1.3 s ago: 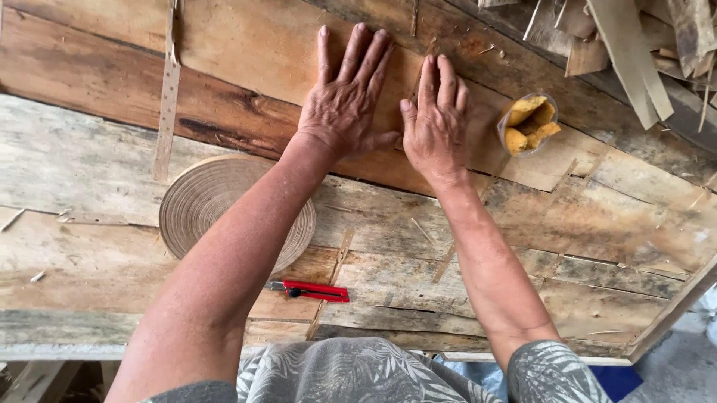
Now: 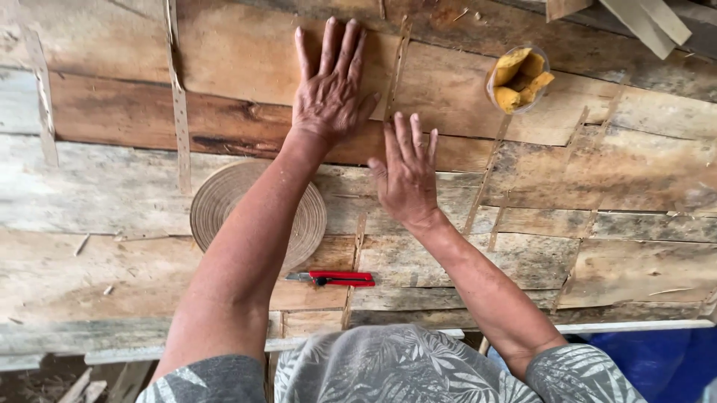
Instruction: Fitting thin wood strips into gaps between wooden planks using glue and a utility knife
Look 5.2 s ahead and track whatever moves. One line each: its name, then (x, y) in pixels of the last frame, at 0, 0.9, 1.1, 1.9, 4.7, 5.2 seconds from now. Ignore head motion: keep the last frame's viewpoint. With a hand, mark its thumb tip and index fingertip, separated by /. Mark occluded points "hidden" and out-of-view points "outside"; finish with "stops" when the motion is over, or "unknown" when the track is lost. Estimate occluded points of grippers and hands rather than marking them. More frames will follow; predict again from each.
red utility knife: (334, 279) (334, 279) (334, 279) (322, 278) (380, 120) (395, 125)
left hand: (383, 96)/(365, 33) (359, 77)/(358, 32) (342, 82)/(356, 44) (318, 88)/(334, 49) unknown
right hand: (367, 159)/(388, 117) (381, 72)/(400, 25) (383, 80)/(403, 31) (333, 282)/(335, 265) (417, 121)/(379, 112) (431, 126)/(395, 118)

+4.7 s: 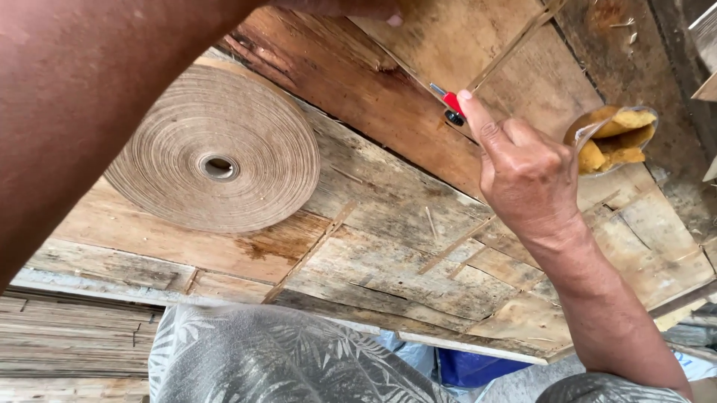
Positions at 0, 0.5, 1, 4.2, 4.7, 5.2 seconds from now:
red utility knife: (455, 104) (468, 121) (476, 124) (487, 117) (476, 120) (489, 185)
right hand: (499, 133)/(467, 98) (511, 148)/(479, 116) (512, 145)/(490, 112) (529, 141)/(497, 111) (509, 142)/(489, 111) (480, 183)/(491, 183)

